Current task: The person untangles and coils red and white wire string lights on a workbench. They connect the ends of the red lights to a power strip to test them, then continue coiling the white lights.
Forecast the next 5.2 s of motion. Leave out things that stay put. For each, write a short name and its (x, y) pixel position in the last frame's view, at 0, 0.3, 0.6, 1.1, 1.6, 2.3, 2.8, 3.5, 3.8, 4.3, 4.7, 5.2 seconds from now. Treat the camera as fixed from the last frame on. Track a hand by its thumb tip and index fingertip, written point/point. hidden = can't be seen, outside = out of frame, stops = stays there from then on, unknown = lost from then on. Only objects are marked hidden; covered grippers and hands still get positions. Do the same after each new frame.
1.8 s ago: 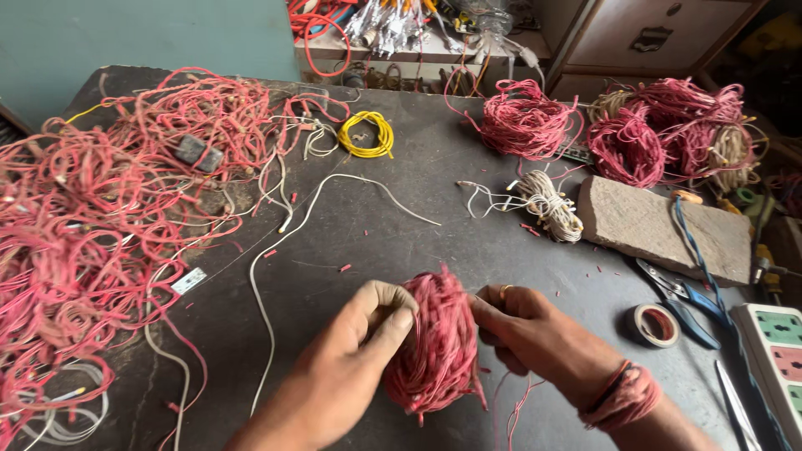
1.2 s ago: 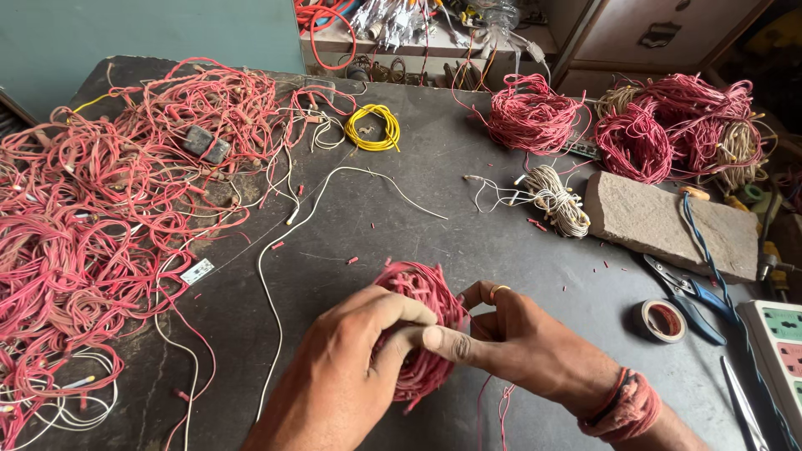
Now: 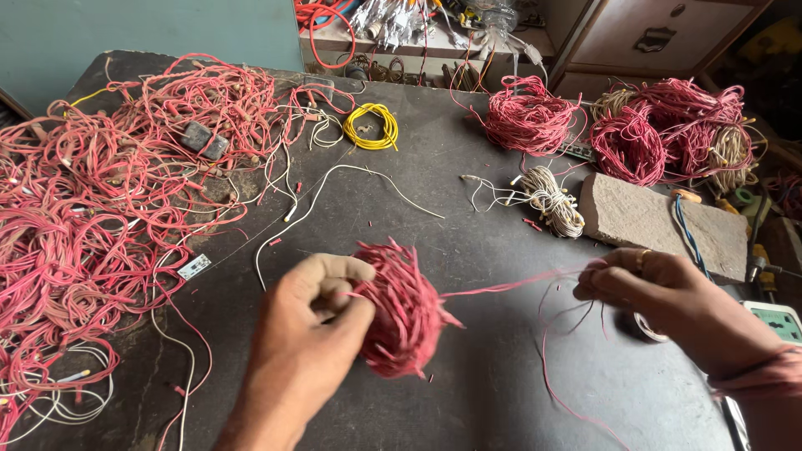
coil of red string lights: (395, 309) (364, 300) (354, 298) (369, 310) (397, 308) (380, 332) (413, 340) (417, 331) (418, 337) (414, 335) (410, 342) (418, 335)
left hand: (368, 302)/(368, 278) (333, 290)/(330, 261) (322, 287)/(320, 262) (368, 290)/(367, 282) (349, 271)/(364, 305) (375, 263)/(369, 300) (439, 328)/(428, 303) (445, 334)/(446, 326) (443, 325)/(447, 318) (430, 314)/(438, 326) (425, 300)/(422, 285) (421, 299)/(413, 296)
right hand: (598, 277)/(586, 280) (643, 248)/(641, 259) (740, 238)/(744, 252) (430, 347)/(421, 295) (449, 301)/(460, 308) (418, 324)/(427, 340) (427, 341)/(418, 317) (354, 415)/(345, 368) (405, 398)/(395, 354) (449, 313)/(444, 307) (446, 284)/(441, 289) (457, 298)/(449, 290)

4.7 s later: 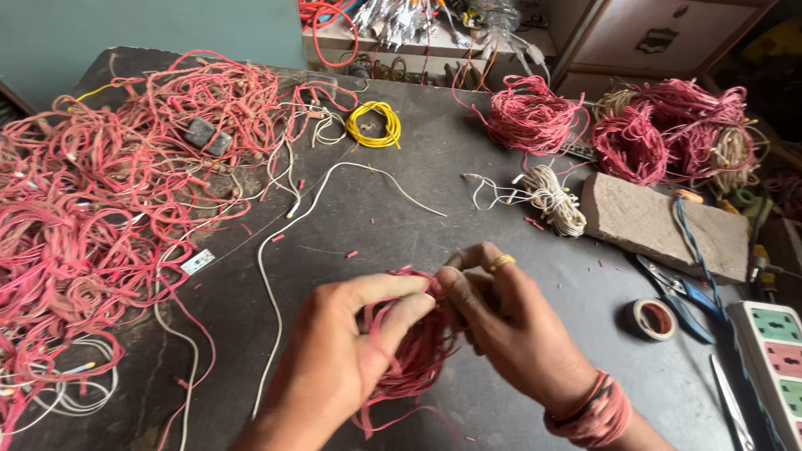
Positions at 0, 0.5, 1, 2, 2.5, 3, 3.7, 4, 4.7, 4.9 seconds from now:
coil of red string lights: (411, 338) (419, 332) (413, 334) (419, 349) (405, 374) (406, 370) (422, 357) (422, 357) (419, 355) (417, 351)
left hand: (426, 297)/(423, 282) (422, 295)/(414, 293) (412, 291)/(428, 296) (406, 255)/(384, 331) (433, 321)/(439, 234) (414, 305)/(411, 301) (427, 314)/(420, 307) (419, 312)/(415, 304) (414, 301)/(412, 297) (414, 299)/(410, 292)
right hand: (447, 282)/(443, 287) (458, 295)/(450, 288) (439, 313)/(442, 292) (440, 321)/(436, 313) (418, 368)/(406, 344) (449, 282)/(419, 333) (487, 265)/(466, 273) (614, 211)/(595, 210) (437, 318)/(432, 289) (429, 330)/(420, 286)

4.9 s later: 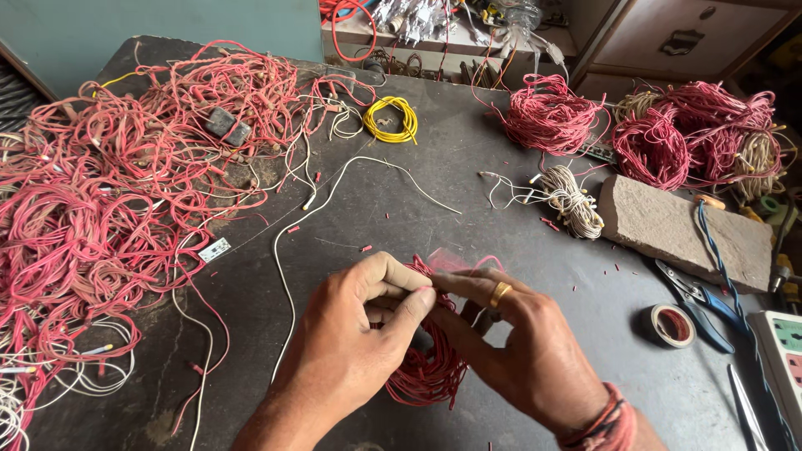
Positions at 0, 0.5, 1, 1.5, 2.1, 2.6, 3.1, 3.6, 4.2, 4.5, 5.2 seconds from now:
coil of red string lights: (429, 347) (425, 353) (421, 363) (414, 361) (412, 357) (420, 324) (510, 229) (550, 119) (556, 105) stops
bundle of white string lights: (571, 200) (571, 200) (571, 200) (571, 200) (571, 200) (571, 200) (571, 200) (571, 200) (630, 149) (480, 322) (459, 325)
left hand: (427, 295)/(423, 288) (432, 292)/(423, 290) (432, 292)/(426, 300) (429, 293)/(415, 292) (412, 288)/(411, 289) (405, 291)/(390, 289) (359, 247)/(345, 254) (373, 261)/(356, 269) (371, 242)/(358, 246) (382, 261)/(359, 248) (436, 314)/(431, 288)
right hand: (442, 327)/(434, 283) (444, 320)/(434, 319) (438, 338)/(428, 330) (431, 331)/(438, 310) (441, 345)/(423, 326) (401, 355)/(437, 283) (552, 239)/(555, 209) (558, 104)/(588, 87) (649, 144)/(623, 140) (483, 300)/(504, 257) (501, 286)/(455, 284)

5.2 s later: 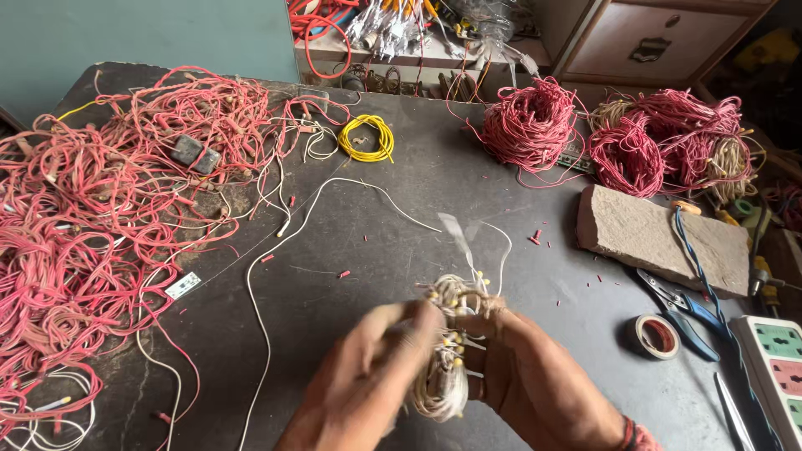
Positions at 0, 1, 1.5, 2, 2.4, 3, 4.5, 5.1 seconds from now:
bundle of white string lights: (444, 348) (418, 320) (421, 317) (411, 305) (476, 315) (499, 323) (472, 332) (431, 310)
left hand: (419, 338)/(415, 308) (420, 342)/(395, 287) (431, 338)/(428, 321) (397, 306)/(416, 290) (392, 291)/(399, 273) (405, 302)/(417, 322) (359, 283)/(360, 272) (425, 333)/(401, 294)
right hand: (485, 305)/(439, 304) (438, 337)/(443, 303) (465, 309)/(454, 298) (469, 305)/(461, 290) (510, 301)/(452, 290) (522, 306)/(453, 288) (497, 302)/(451, 308) (482, 317)/(448, 274)

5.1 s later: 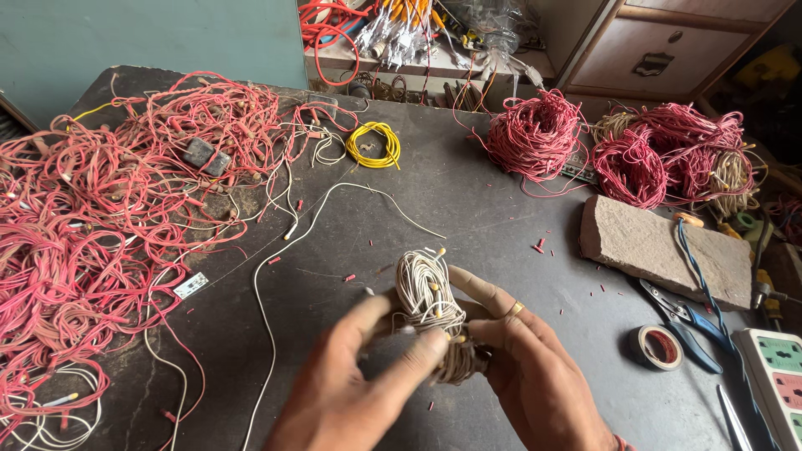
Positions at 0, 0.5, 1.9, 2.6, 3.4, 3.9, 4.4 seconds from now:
bundle of white string lights: (435, 316) (411, 311) (409, 338) (412, 342) (421, 345) (423, 346) (409, 340)
left hand: (428, 338)/(404, 299) (404, 311)/(409, 287) (402, 313)/(401, 316) (393, 299)/(412, 313) (392, 306)/(417, 322) (389, 301)/(418, 323) (371, 304)/(406, 317)
right hand: (485, 323)/(452, 280) (448, 349)/(447, 289) (445, 374)/(442, 337) (451, 358)/(447, 331) (467, 349)/(459, 340) (486, 339)/(479, 332) (474, 326)/(455, 322)

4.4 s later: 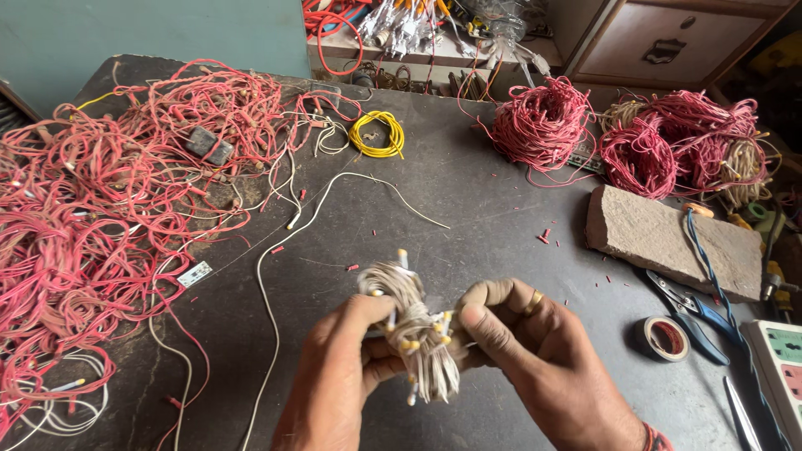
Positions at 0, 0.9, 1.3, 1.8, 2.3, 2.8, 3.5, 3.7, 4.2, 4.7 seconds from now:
bundle of white string lights: (412, 330) (420, 338) (407, 320) (404, 298) (377, 287) (377, 281) (415, 294) (401, 287) (389, 291) (411, 304)
left hand: (375, 294)/(409, 307) (373, 309)/(405, 292) (370, 305)/(387, 262) (390, 304)/(383, 253) (371, 294)/(360, 246) (375, 292)/(359, 240) (407, 303)/(401, 249) (389, 302)/(376, 250) (372, 299)/(359, 249) (396, 302)/(381, 258)
right hand: (477, 316)/(459, 312) (522, 287)/(495, 271) (494, 294)/(483, 292) (452, 352)/(447, 315) (577, 272)/(539, 278) (560, 262)/(600, 209) (444, 338)/(451, 313) (536, 286)/(528, 285) (524, 281)/(523, 248) (473, 305)/(458, 310)

